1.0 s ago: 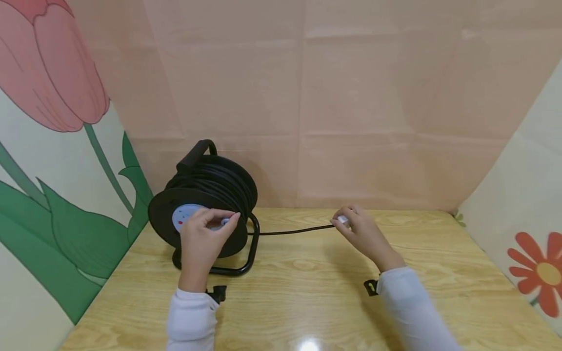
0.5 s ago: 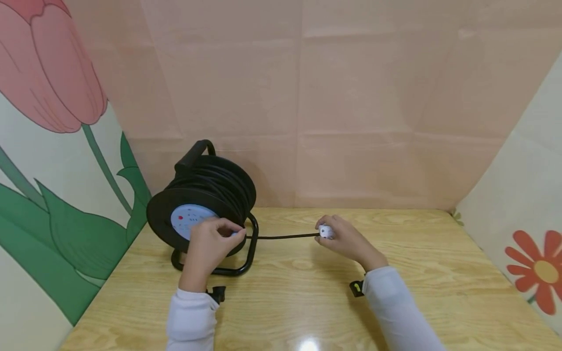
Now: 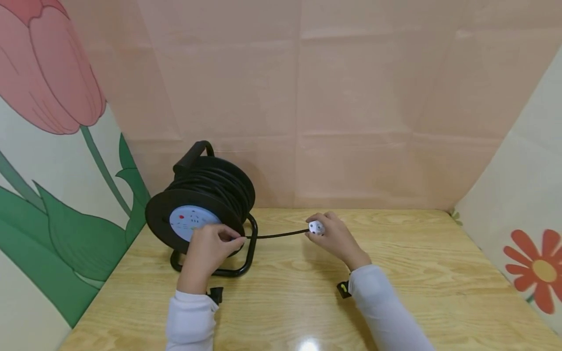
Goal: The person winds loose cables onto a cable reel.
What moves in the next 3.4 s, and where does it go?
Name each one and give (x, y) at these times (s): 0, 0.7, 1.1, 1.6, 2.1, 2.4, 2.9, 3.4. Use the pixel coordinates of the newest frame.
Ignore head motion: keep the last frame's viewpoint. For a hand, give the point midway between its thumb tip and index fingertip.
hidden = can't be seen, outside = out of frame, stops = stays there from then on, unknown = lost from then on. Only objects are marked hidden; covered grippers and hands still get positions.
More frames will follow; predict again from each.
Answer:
black cable end with white plug: (315, 227) (296, 238) (288, 240) (275, 245) (268, 249) (264, 251) (255, 242) hidden
left hand: (256, 242) (245, 258) (240, 263) (229, 265) (223, 266) (218, 266) (209, 260) (197, 254)
right hand: (320, 230) (303, 239) (295, 241) (282, 247) (277, 253) (291, 249) (313, 254) (335, 254)

